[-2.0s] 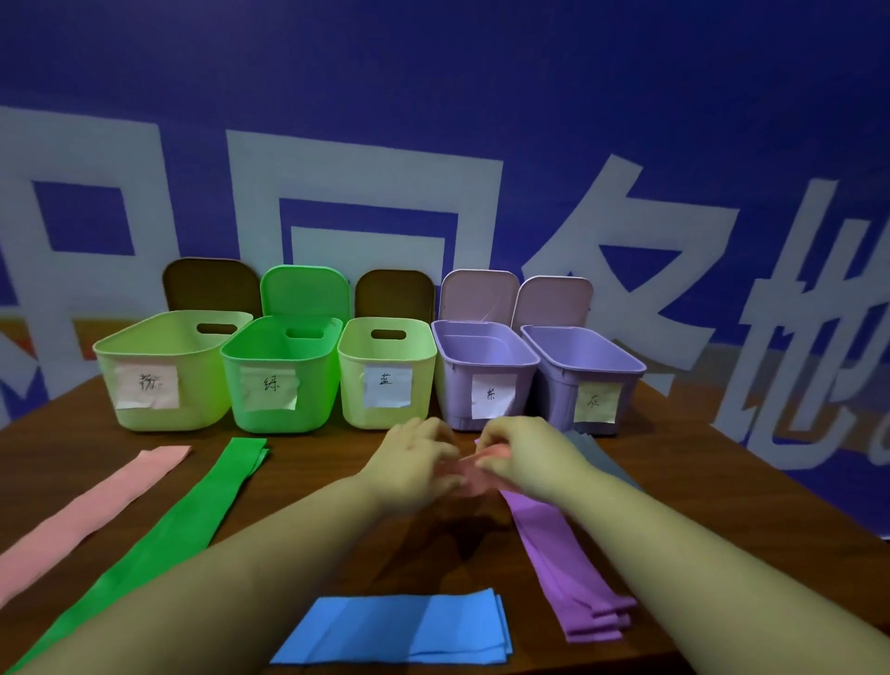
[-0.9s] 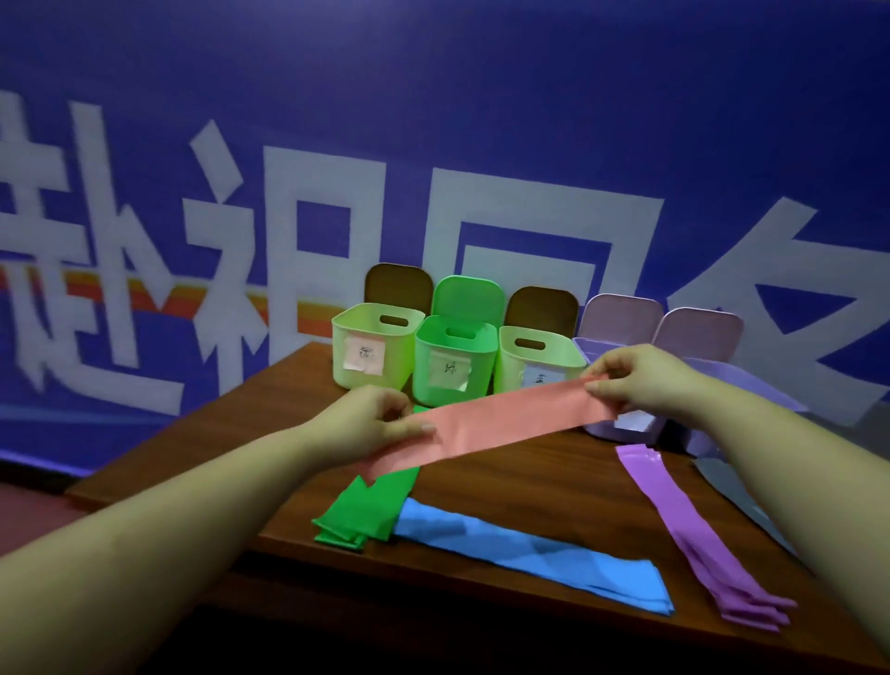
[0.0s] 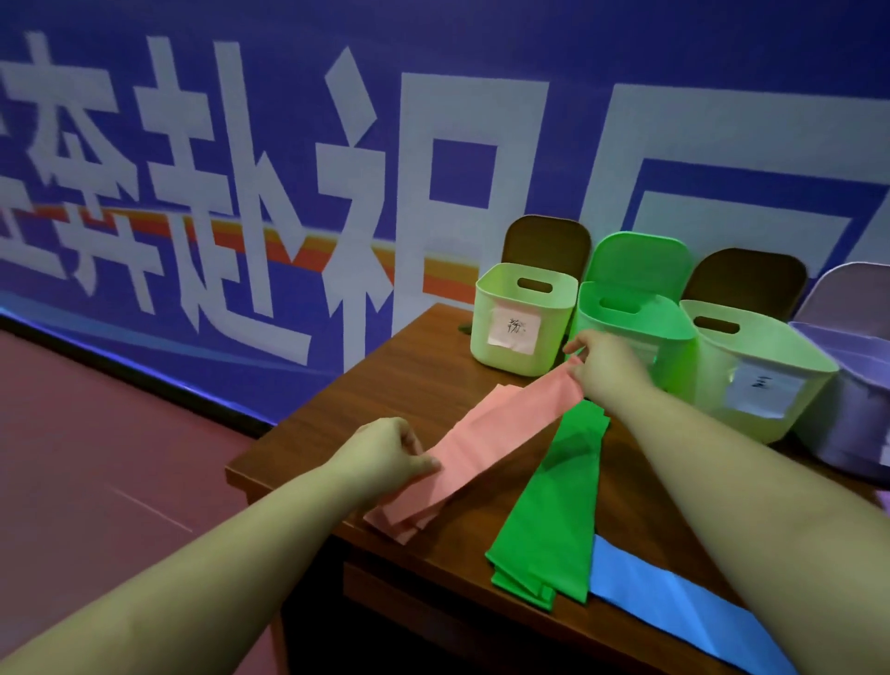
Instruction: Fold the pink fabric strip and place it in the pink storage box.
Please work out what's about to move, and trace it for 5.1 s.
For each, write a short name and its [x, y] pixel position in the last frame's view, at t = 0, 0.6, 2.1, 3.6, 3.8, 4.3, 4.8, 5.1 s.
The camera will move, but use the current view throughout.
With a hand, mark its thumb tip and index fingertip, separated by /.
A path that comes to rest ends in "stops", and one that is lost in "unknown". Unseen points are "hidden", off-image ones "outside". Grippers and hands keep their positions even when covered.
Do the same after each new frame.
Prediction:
pink fabric strip: [483, 440] [453, 463] hidden hidden hidden hidden hidden hidden
stack of blue fabric strips: [695, 612] [695, 612] [707, 601] [716, 450] [736, 477] [752, 525] [756, 555] [747, 576]
left hand: [443, 457]/[417, 456] [434, 468]/[416, 446] [673, 597]/[650, 543] [705, 507]/[682, 508] [682, 512]/[659, 503] [712, 405]/[672, 366] [766, 414]/[702, 377] [777, 444]/[713, 403]
right hand: [573, 362]/[566, 347] [497, 381]/[501, 364] outside/[871, 664] outside outside outside [857, 601]/[876, 606] [841, 619]/[837, 568]

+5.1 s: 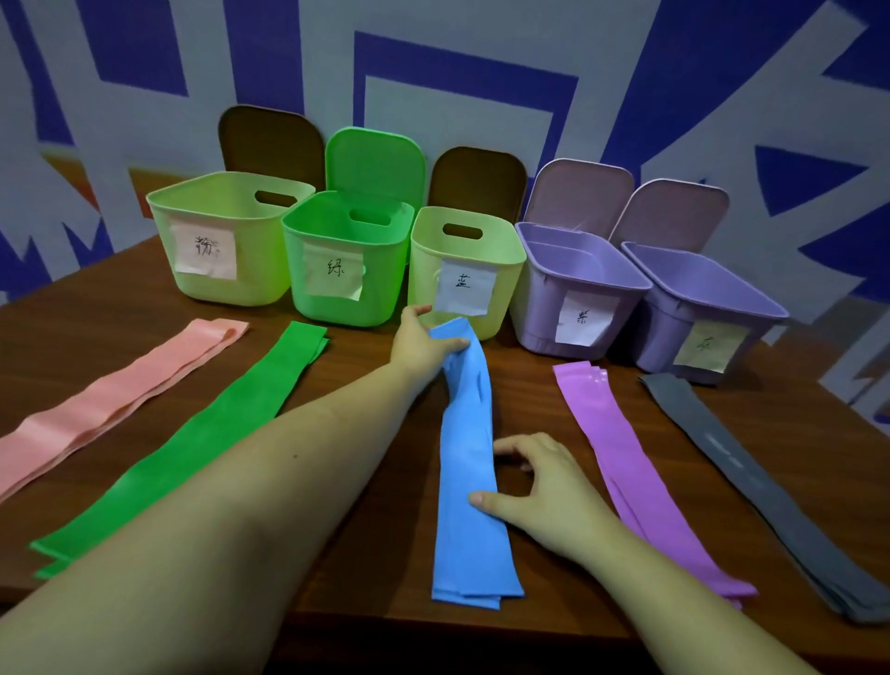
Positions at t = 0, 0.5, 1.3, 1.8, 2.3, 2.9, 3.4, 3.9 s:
stack of pink fabric strips: [108, 399] [108, 399] [108, 399] [23, 404] outside hidden hidden hidden
stack of blue fabric strips: [467, 462] [470, 474] [495, 415] stops
left hand: [470, 340]/[427, 310] [474, 418]/[473, 391] [167, 375]/[161, 357] [174, 350]/[156, 351] [162, 348]/[151, 344] outside outside outside
right hand: [467, 493]/[483, 446] [463, 493]/[473, 432] [198, 422]/[228, 363] [196, 338]/[237, 309] [184, 329]/[190, 316] outside outside outside

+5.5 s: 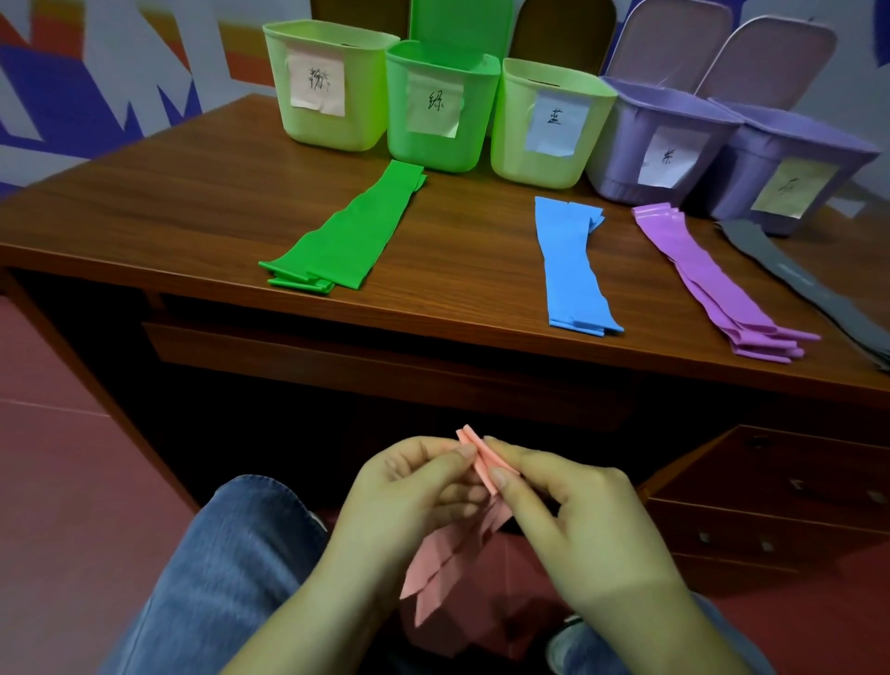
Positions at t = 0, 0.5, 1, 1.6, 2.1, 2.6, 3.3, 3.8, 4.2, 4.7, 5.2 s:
stack of pink fabric strips: hidden [463, 540] [456, 548] [465, 548] [460, 565] [459, 559] [469, 522] [466, 492] [510, 374] [501, 350] [483, 298]

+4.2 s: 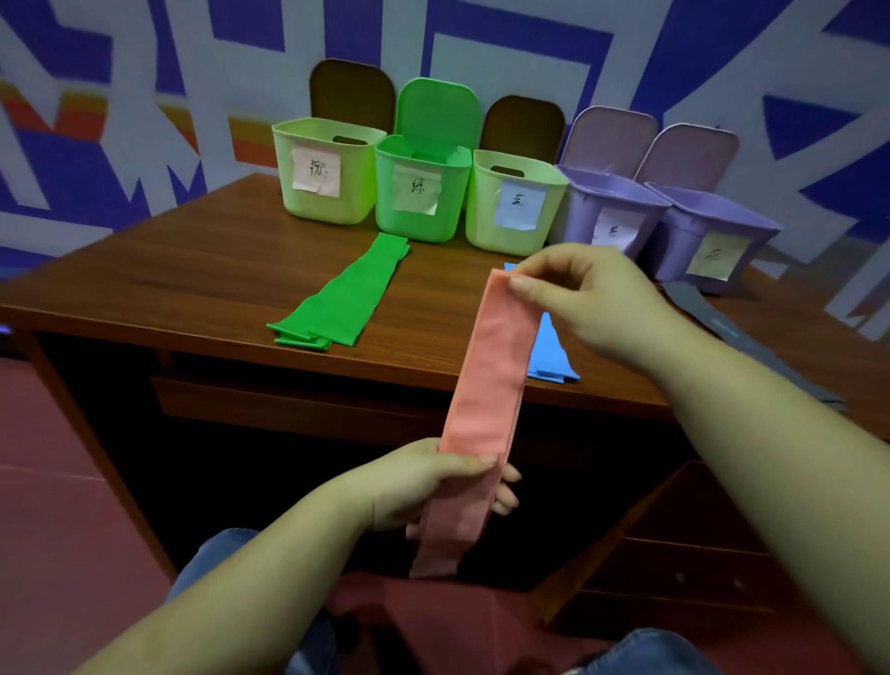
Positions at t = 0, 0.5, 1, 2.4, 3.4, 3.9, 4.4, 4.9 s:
stack of pink fabric strips: [483, 415] [476, 396] [461, 352] [453, 367] stops
left hand: [499, 470]/[518, 478] [488, 416]/[515, 429] [469, 387]/[488, 401] [466, 245]/[460, 252] [459, 257]/[460, 253] [461, 266]/[466, 255] [466, 261]/[470, 266] [465, 269]/[467, 264]
right hand: [506, 281]/[501, 281] [502, 229]/[501, 234] [480, 206]/[479, 211] [467, 252]/[464, 251] [464, 263]/[463, 262] [468, 272]/[469, 261] [465, 275]/[467, 262] [469, 263]/[469, 271]

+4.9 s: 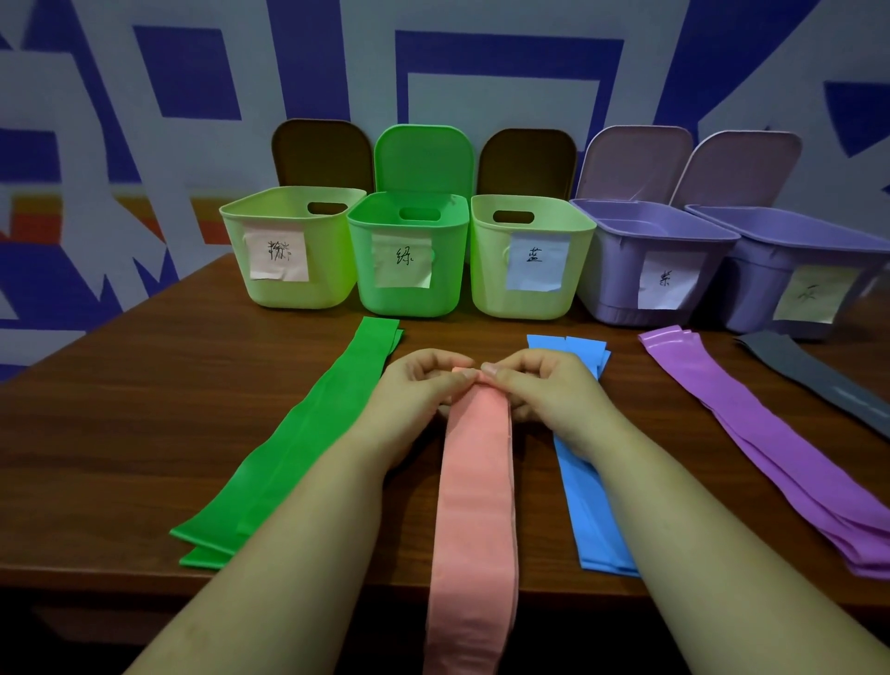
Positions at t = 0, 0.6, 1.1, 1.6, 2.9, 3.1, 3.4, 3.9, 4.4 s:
stack of pink fabric strips: [476, 526] [473, 533] [471, 537] [474, 541] [473, 547] [473, 554] [477, 552] [474, 554] [471, 559]
left hand: [475, 374]/[478, 368] [481, 382]/[479, 380] [474, 380]/[467, 375] [468, 390]/[470, 374] [472, 405]/[481, 379] [476, 413]/[483, 384] [488, 398]/[491, 400] [480, 413]/[480, 397] [467, 434]/[470, 410]
right hand: [481, 366]/[482, 377] [475, 393]/[481, 382] [471, 403]/[471, 386] [475, 380]/[474, 377] [483, 395]/[483, 382] [487, 397]/[486, 392] [488, 403]/[489, 388] [479, 405]/[486, 410] [464, 427]/[475, 409]

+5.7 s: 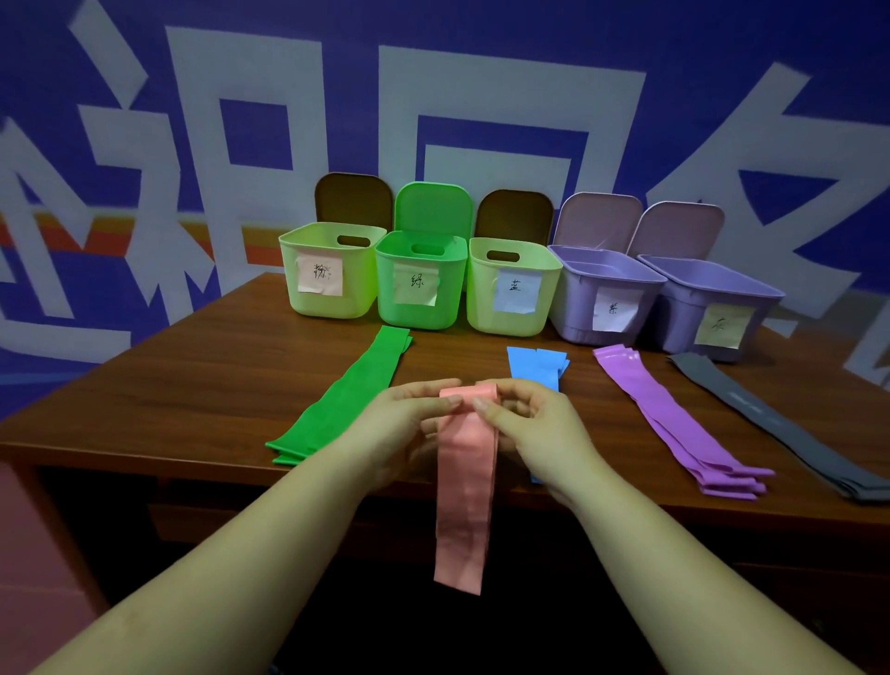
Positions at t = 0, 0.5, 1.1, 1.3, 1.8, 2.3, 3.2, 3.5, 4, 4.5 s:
stack of pink fabric strips: [464, 484] [458, 498] [477, 520] [478, 528] [501, 525] [507, 540] [508, 534] [499, 526] [498, 528] [513, 543]
left hand: [461, 405]/[469, 384] [470, 410]/[483, 416] [476, 432]/[482, 419] [484, 435]/[485, 402] [502, 469]/[517, 439] [508, 452]/[530, 473] [508, 461]/[528, 487] [505, 458]/[521, 460] [508, 457]/[519, 453] [533, 504]/[521, 431]
right hand: [469, 402]/[472, 390] [479, 432]/[479, 387] [506, 461]/[499, 431] [509, 445]/[501, 421] [521, 446]/[524, 412] [522, 483]/[524, 434] [516, 484]/[518, 441] [516, 483]/[516, 432] [522, 492]/[505, 458] [533, 460]/[508, 472]

